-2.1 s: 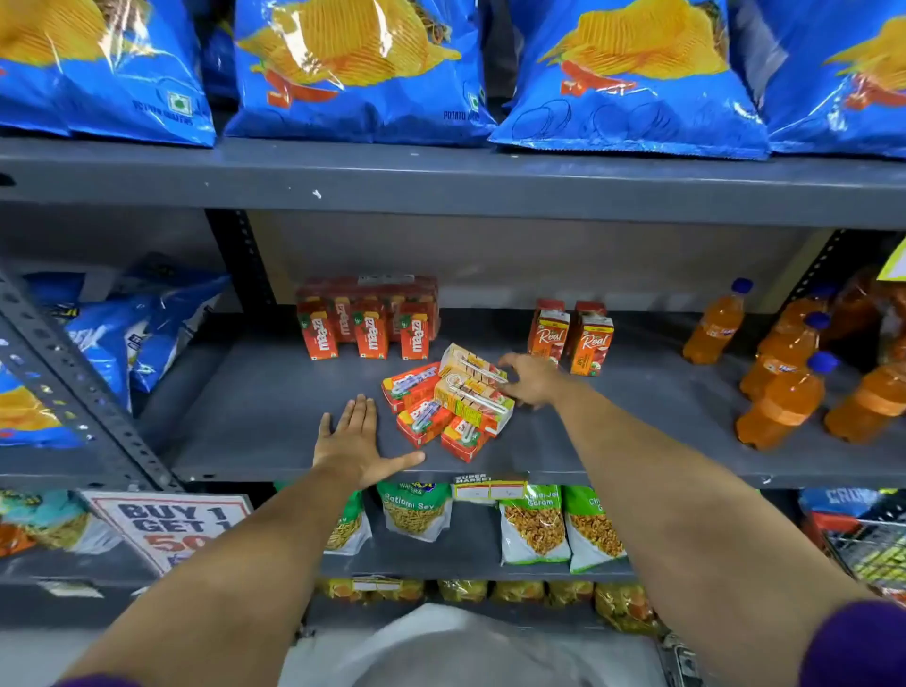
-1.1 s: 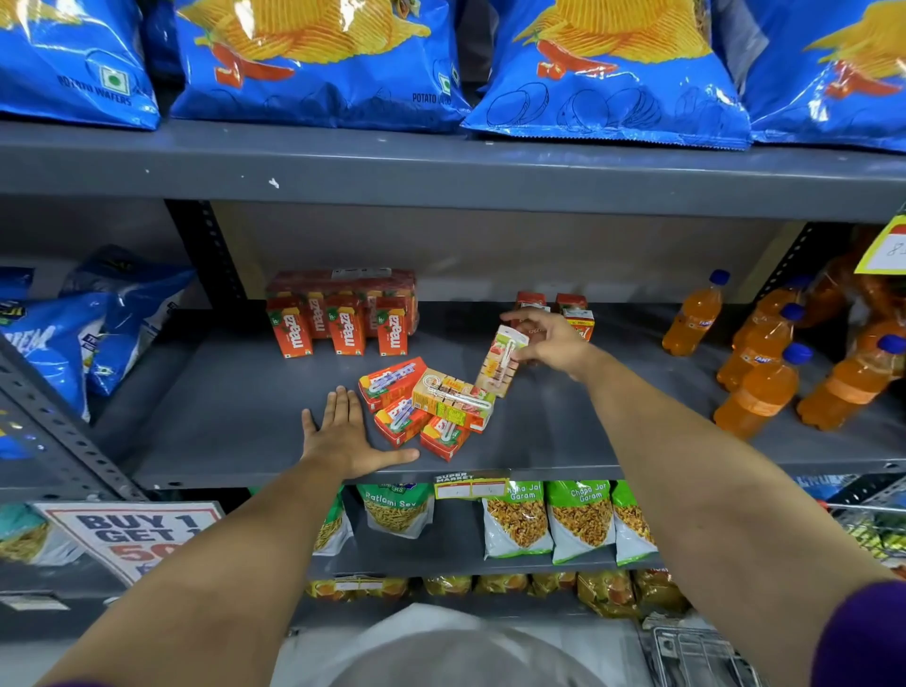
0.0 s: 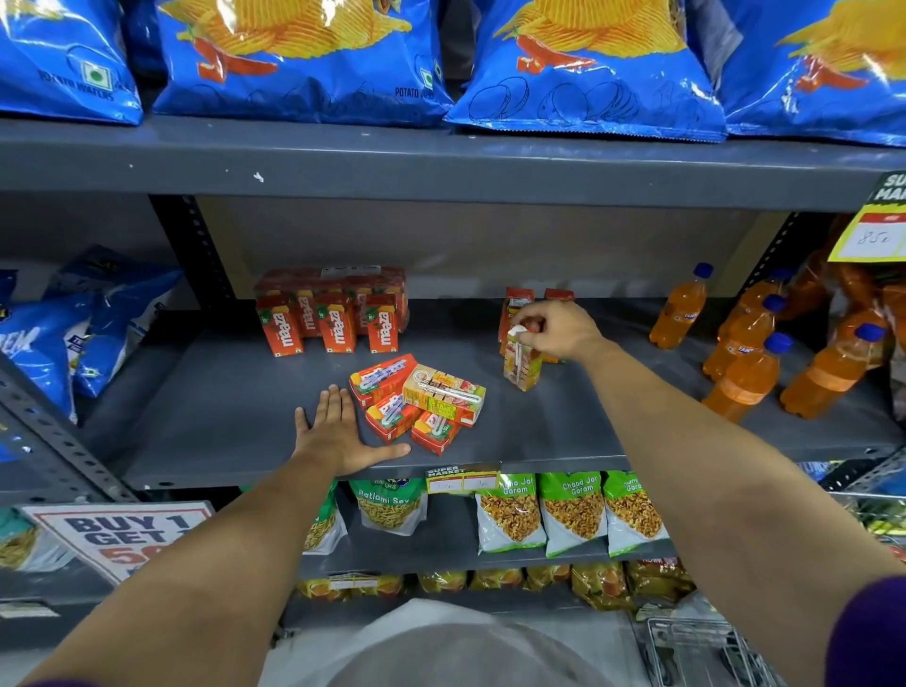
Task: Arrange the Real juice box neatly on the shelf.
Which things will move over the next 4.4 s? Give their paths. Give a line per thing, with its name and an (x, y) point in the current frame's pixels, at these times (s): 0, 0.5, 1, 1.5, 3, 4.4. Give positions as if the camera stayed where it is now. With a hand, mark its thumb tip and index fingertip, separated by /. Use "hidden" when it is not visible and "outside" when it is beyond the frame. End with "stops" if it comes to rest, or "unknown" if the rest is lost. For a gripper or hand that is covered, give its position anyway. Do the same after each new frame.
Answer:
Real juice box: (443, 394) (443, 394) (443, 394) (444, 394) (582, 373) (573, 366)
right hand: (520, 337)/(514, 327) (529, 348)/(533, 330) (520, 336)/(541, 326) (456, 383)/(481, 403) (582, 356)/(573, 340) (567, 352)/(576, 330)

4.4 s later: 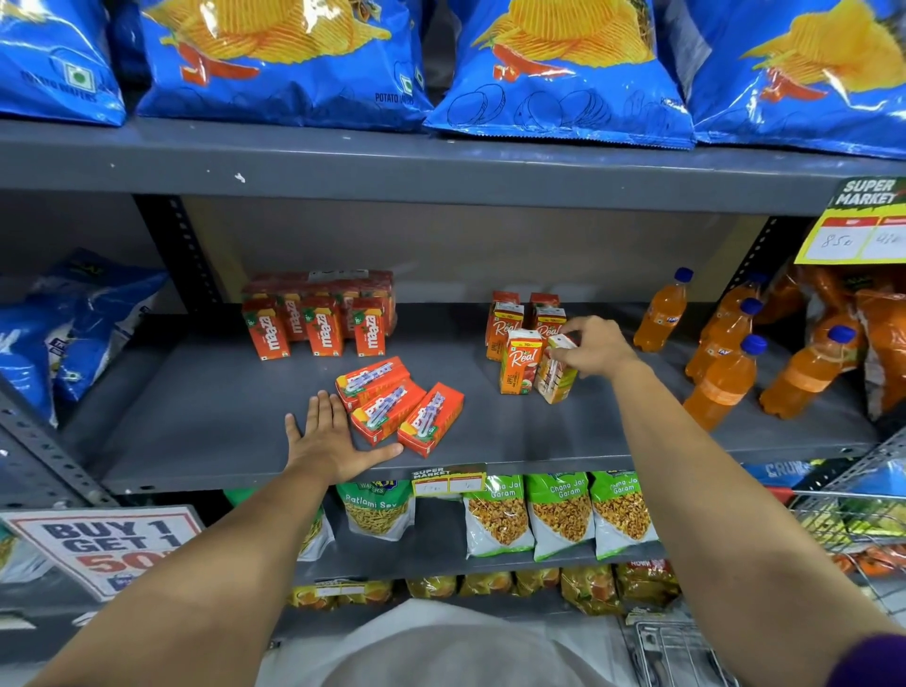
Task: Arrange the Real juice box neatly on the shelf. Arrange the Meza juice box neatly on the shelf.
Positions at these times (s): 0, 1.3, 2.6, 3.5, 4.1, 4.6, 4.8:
red Maaza juice box: (371, 380) (371, 380) (295, 375) (275, 361) stops
red Maaza juice box: (386, 408) (386, 408) (386, 408) (386, 408) (361, 389) (322, 351) (319, 352)
left hand: (400, 443)/(334, 392) (399, 444)/(333, 394) (258, 451)/(222, 391) (263, 452)/(237, 389) (286, 450)/(253, 391) stops
right hand: (551, 354)/(560, 332) (561, 315)/(583, 325) (254, 364)/(294, 338) (273, 352)/(252, 331) (359, 406)/(337, 379) (296, 345)/(320, 329) (293, 344)/(317, 333)

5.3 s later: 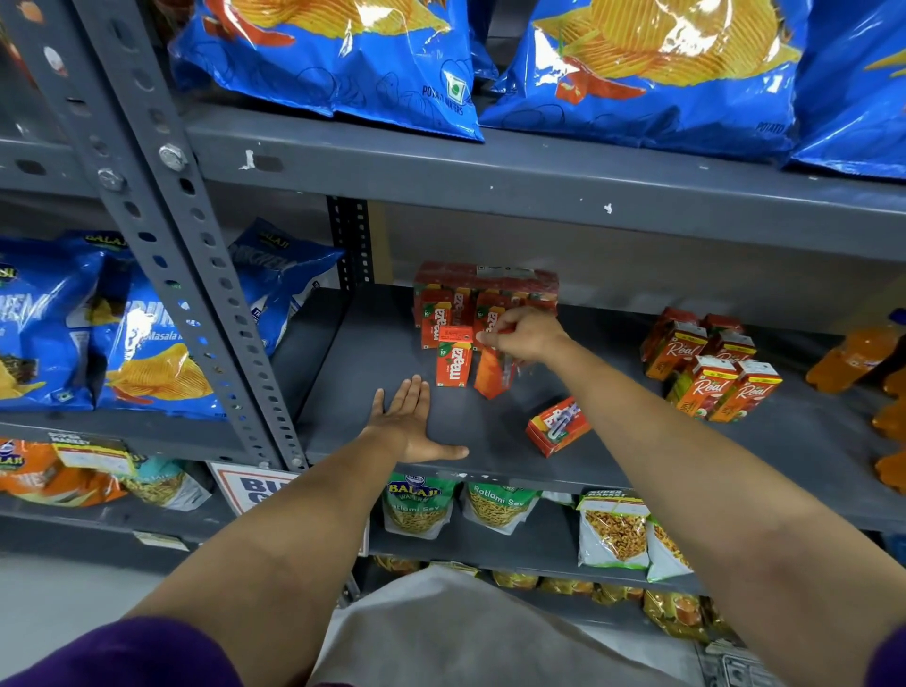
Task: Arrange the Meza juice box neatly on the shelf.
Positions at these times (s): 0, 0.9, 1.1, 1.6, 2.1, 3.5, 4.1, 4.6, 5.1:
red Maaza juice box: (559, 424) (559, 424) (559, 424) (555, 430) (581, 390) (556, 364) (556, 363) (548, 360) (531, 360)
left hand: (465, 452)/(425, 381) (466, 451)/(425, 381) (465, 450)/(424, 381) (474, 442)/(462, 409) (502, 445)/(491, 401) (503, 445)/(490, 401) (448, 405)/(418, 377) (456, 387)/(441, 360) (474, 384)/(454, 362)
right hand: (476, 337)/(492, 340) (508, 349)/(489, 325) (507, 355)/(489, 323) (562, 451)/(541, 422) (562, 371)/(574, 347) (560, 362)/(545, 324) (549, 384)/(558, 365) (547, 383)/(551, 369) (522, 384)/(527, 363)

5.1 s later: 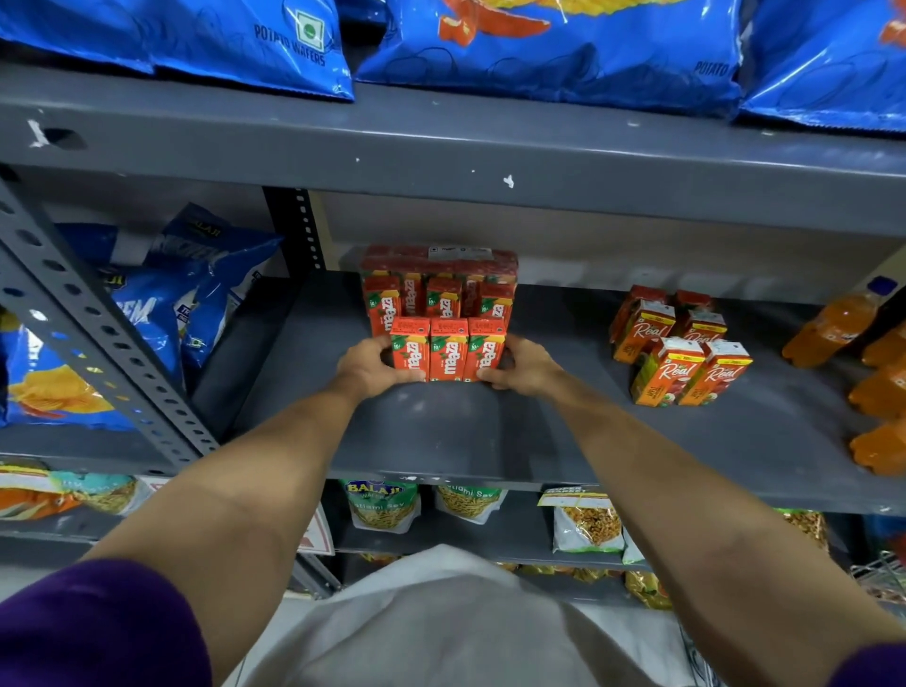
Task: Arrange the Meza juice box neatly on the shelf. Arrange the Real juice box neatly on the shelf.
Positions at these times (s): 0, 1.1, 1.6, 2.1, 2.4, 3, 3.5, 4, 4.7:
Real juice box: (715, 373) (715, 373) (715, 373) (715, 373) (715, 373) (715, 373) (715, 373) (715, 373) (696, 380)
red Maaza juice box: (411, 350) (404, 415) (406, 431) stops
red Maaza juice box: (447, 350) (448, 415) (451, 432) stops
red Maaza juice box: (484, 350) (490, 415) (494, 431) stops
left hand: (426, 378)/(407, 354) (425, 443)/(419, 415) (426, 462)/(418, 434) (428, 467)/(415, 441) (422, 485)/(400, 436) (506, 532)/(494, 530) (639, 475)/(623, 442) (667, 416)/(631, 383) (665, 411)/(639, 375)
right hand: (478, 375)/(485, 351) (480, 449)/(485, 428) (481, 467)/(487, 441) (481, 472)/(486, 439) (489, 484)/(495, 428) (608, 489)/(627, 459) (726, 465)/(740, 445) (713, 409)/(733, 393) (687, 410)/(682, 383)

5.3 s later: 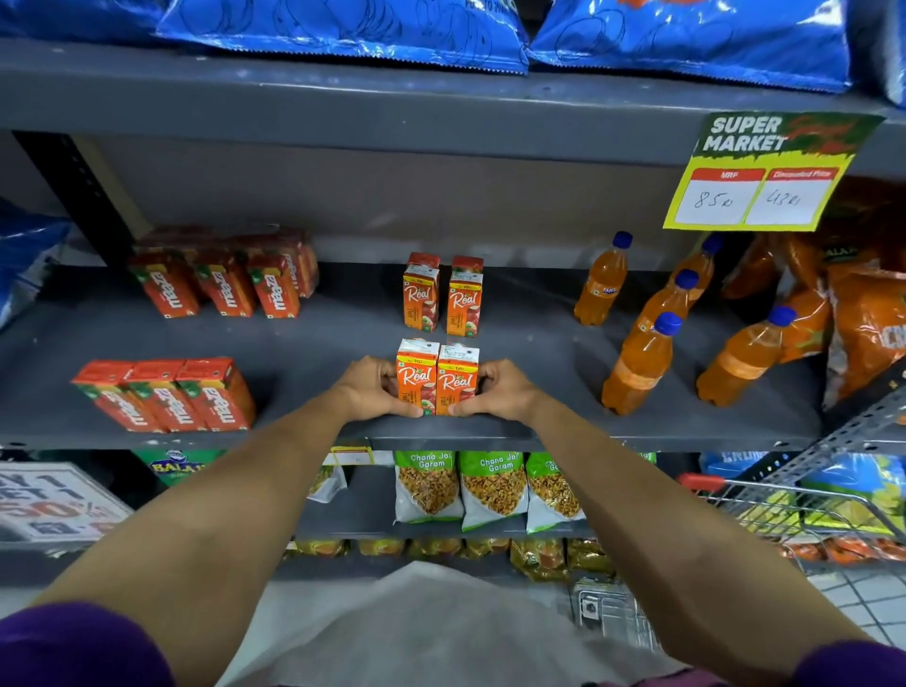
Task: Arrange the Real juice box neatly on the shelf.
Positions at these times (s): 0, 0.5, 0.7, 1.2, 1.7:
Real juice box: (416, 377) (419, 396) stops
Real juice box: (457, 380) (462, 396) stops
left hand: (422, 418)/(415, 399) (427, 439)/(416, 422) (426, 439)/(414, 423) (427, 439)/(415, 423) (423, 447)/(411, 411)
right hand: (448, 416)/(456, 397) (449, 430)/(458, 414) (450, 432)/(459, 417) (449, 432)/(459, 417) (452, 425)/(460, 400)

